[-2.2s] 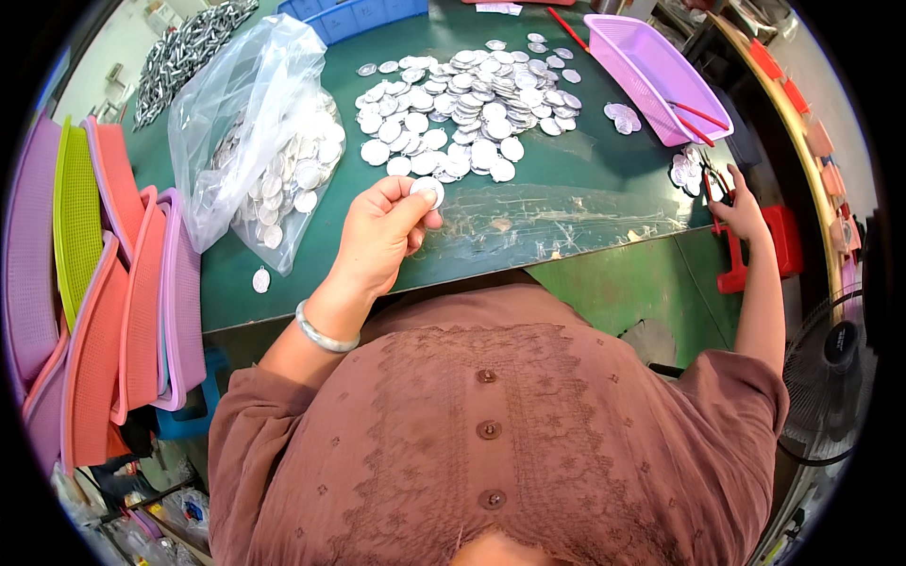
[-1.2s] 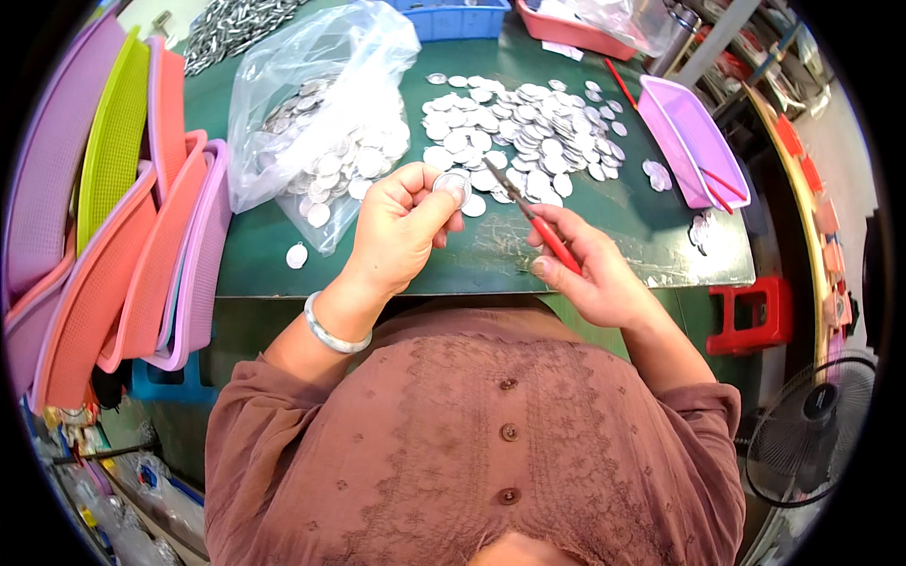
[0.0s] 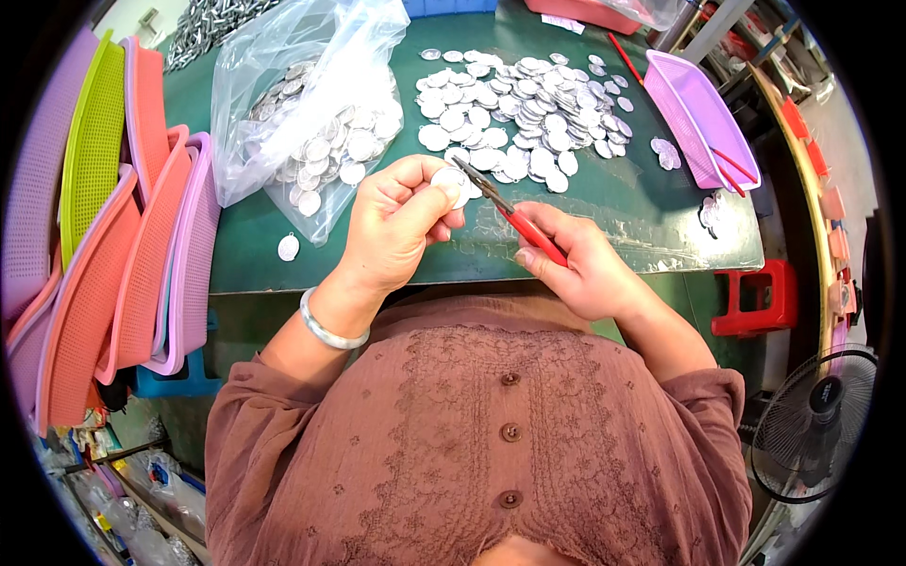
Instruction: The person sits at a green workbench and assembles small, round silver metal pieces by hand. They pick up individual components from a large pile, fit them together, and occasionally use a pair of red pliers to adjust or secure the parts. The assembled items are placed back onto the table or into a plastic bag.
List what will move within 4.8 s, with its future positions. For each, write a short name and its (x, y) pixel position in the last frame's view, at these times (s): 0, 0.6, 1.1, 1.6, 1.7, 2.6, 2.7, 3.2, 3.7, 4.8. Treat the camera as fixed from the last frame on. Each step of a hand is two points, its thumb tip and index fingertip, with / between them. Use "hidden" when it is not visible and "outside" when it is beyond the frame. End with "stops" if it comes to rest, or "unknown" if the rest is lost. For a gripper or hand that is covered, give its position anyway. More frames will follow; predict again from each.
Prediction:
red-handled pliers: (511, 214) (533, 184) (563, 202) (779, 249) (764, 252) (731, 216) (733, 216) stops
round silver medallion: (450, 187) (447, 175) (461, 165) (484, 158) (486, 159) (483, 157) (479, 156) (455, 161) (462, 188) (419, 229)
small stack of silver medallions: hidden hidden (440, 211) (451, 202) (453, 203) (457, 203) (455, 202) (425, 218) (411, 218) (351, 274)
left hand: (451, 182)/(460, 185) (447, 173)/(455, 177) (453, 166)/(467, 167) (455, 153)/(489, 160) (456, 152)/(490, 159) (466, 157)/(488, 161) (463, 157)/(484, 161) (436, 170)/(455, 161) (454, 207)/(448, 186) (376, 257)/(379, 247)
right hand: (524, 256)/(513, 221) (539, 238)/(528, 198) (575, 248)/(570, 200) (757, 255)/(762, 247) (750, 252)/(759, 251) (730, 214)/(748, 221) (738, 220)/(754, 225) (653, 186)/(655, 168) (483, 198)/(469, 201) (457, 238)/(438, 227)

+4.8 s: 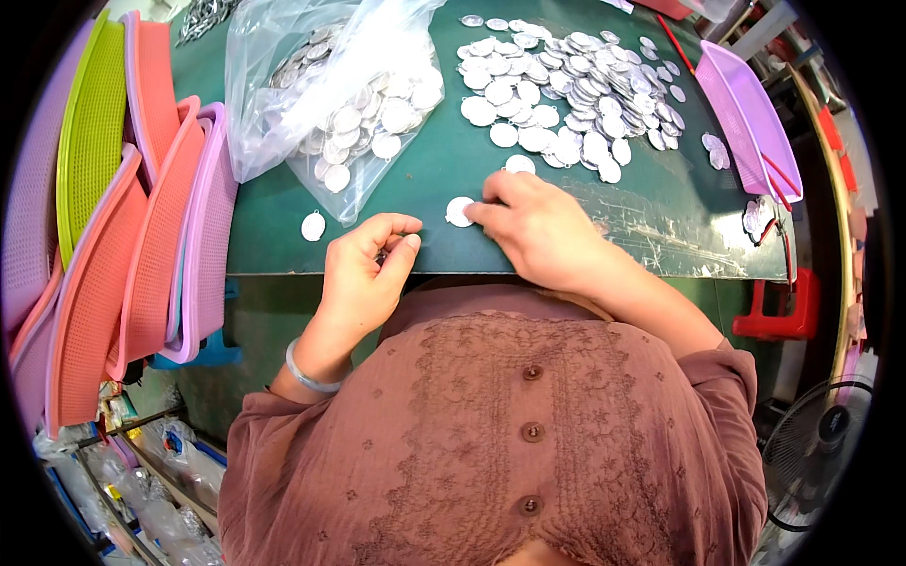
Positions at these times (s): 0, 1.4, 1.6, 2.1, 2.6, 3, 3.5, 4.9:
round silver medallion: (460, 211) (493, 157) (505, 151) (514, 152) (475, 184) hidden hidden hidden
small stack of silver medallions: (382, 256) (461, 216) (472, 212) (475, 202) (468, 206) (440, 190) (442, 175) (503, 127)
round silver medallion: hidden hidden hidden hidden hidden hidden (499, 88) (528, 94)
left hand: (411, 239)/(414, 228) (477, 166)/(493, 174) (488, 162)/(506, 171) (479, 145)/(505, 157) (467, 152)/(499, 162) (450, 160)/(467, 147) (456, 134)/(473, 131) (517, 88)/(530, 88)
right hand: (502, 224)/(481, 210) (523, 161)/(514, 166) (528, 157)/(521, 159) (538, 156)/(533, 158) (530, 184)/(518, 178) (551, 116)/(548, 104) (511, 89)/(515, 83) (550, 110)/(550, 99)

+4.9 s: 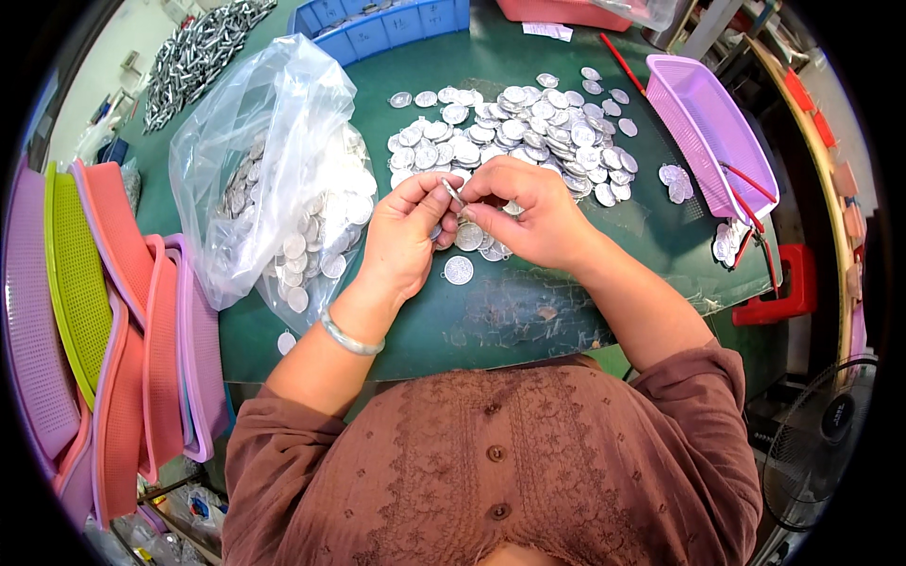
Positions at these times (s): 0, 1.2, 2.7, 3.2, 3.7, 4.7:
round silver medallion: hidden (458, 114) (461, 175) (457, 177) (456, 178) (453, 184)
left hand: (443, 187)/(458, 182) (426, 180)/(439, 174) (449, 195)/(454, 193) (446, 192)/(452, 182) (445, 193)/(449, 177) (433, 179)/(463, 177)
right hand: (476, 209)/(474, 199) (471, 118)/(462, 104) (477, 168)/(474, 163) (478, 185)/(471, 173) (482, 187)/(476, 176) (472, 200)/(469, 186)

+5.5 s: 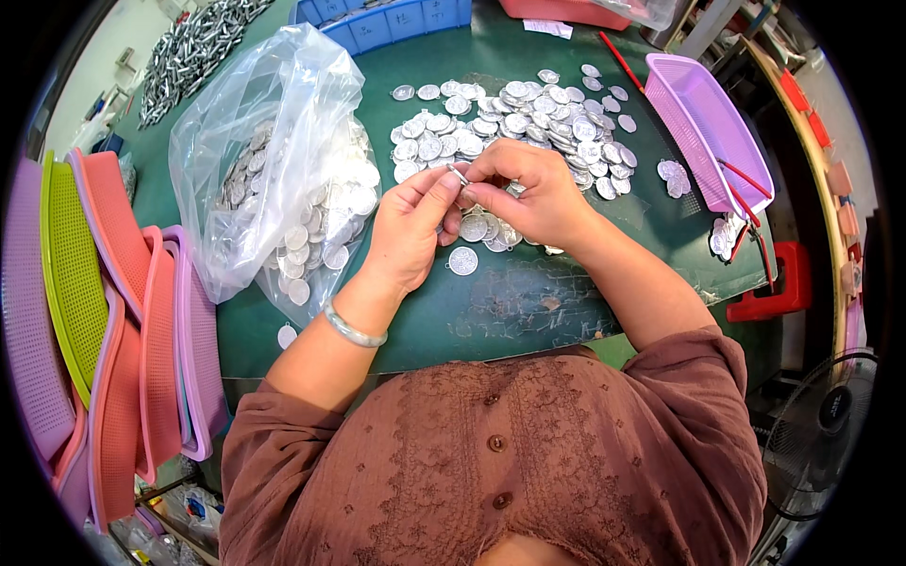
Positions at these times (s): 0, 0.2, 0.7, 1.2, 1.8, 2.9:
right hand: (475, 194)/(475, 180) (475, 192)/(478, 182) (475, 192)/(479, 182) (476, 192)/(479, 182) (471, 196)/(477, 188) (483, 172)/(477, 170)

